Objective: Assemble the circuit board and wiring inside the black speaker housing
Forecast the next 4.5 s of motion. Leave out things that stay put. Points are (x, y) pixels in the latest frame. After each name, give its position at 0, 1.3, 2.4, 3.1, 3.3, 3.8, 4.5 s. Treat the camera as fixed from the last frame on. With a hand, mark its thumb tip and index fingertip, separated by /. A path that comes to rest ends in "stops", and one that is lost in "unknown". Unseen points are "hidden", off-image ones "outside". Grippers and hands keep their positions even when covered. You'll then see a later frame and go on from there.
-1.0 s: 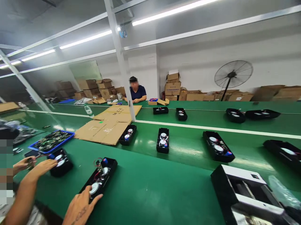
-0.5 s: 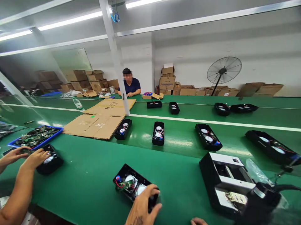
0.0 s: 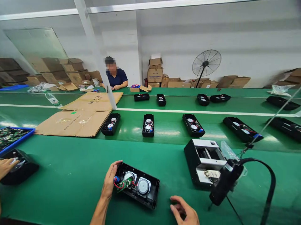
black speaker housing: (136, 184) (164, 187) (167, 186) (165, 186) (168, 185) stops
green circuit board with wires: (126, 183) (167, 178) (162, 181) (172, 178) (165, 188) (158, 192) (156, 185)
left hand: (115, 163)/(121, 161) (158, 188)/(156, 180) (155, 175)/(157, 174) (155, 190)/(154, 185) (150, 183)/(154, 182) (151, 197)/(155, 190) (152, 194)/(156, 189)

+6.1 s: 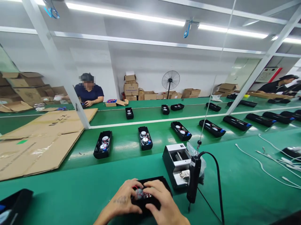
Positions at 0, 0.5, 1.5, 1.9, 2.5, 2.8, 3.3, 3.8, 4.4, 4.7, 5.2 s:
black speaker housing: (150, 194) (149, 204) (153, 199) (152, 202) (148, 200) (149, 201) (152, 201) (145, 205) (144, 203) stops
green circuit board with wires: (146, 196) (149, 210) stops
black electric screwdriver: (194, 179) (193, 180) (201, 182) (177, 196) (161, 201) (158, 203) (154, 213) (219, 187) (204, 175) (225, 179) (222, 170)
left hand: (142, 217)/(137, 205) (141, 222)/(137, 220) (146, 213)/(141, 214) (147, 222)/(147, 215) (148, 215)/(152, 198) (147, 215)/(151, 199) (146, 213)/(151, 205) (142, 222)/(133, 222) (147, 217)/(147, 212) (148, 213)/(149, 213) (149, 213)/(148, 213)
right hand: (149, 204)/(142, 193) (187, 179)/(192, 175) (184, 180)/(187, 173) (156, 198)/(161, 191) (140, 205)/(146, 196) (140, 206)/(143, 204) (136, 214)/(140, 212) (195, 175)/(203, 173) (188, 170)/(193, 168) (200, 169)/(208, 168) (200, 161)/(207, 162)

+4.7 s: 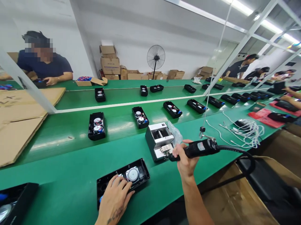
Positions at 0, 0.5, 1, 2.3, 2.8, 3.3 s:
black electric screwdriver: (197, 149) (195, 143) (182, 151) hidden (146, 182) hidden
left hand: (131, 186)/(132, 185) (131, 186)/(131, 186) (134, 186)/(131, 187) (133, 188)/(132, 191) (130, 189)/(132, 188) (113, 195)/(113, 190)
right hand: (177, 144)/(184, 143) (177, 137)/(184, 137) (166, 150)/(170, 147) unknown

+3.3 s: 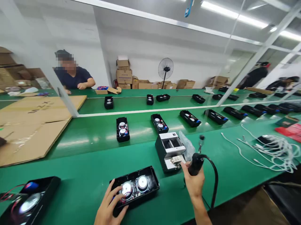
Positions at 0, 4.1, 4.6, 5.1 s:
black speaker housing: (135, 189) hidden (118, 127) (118, 127)
black speaker housing: (27, 203) hidden hidden (143, 185)
green circuit board with wires: (8, 197) hidden hidden (131, 197)

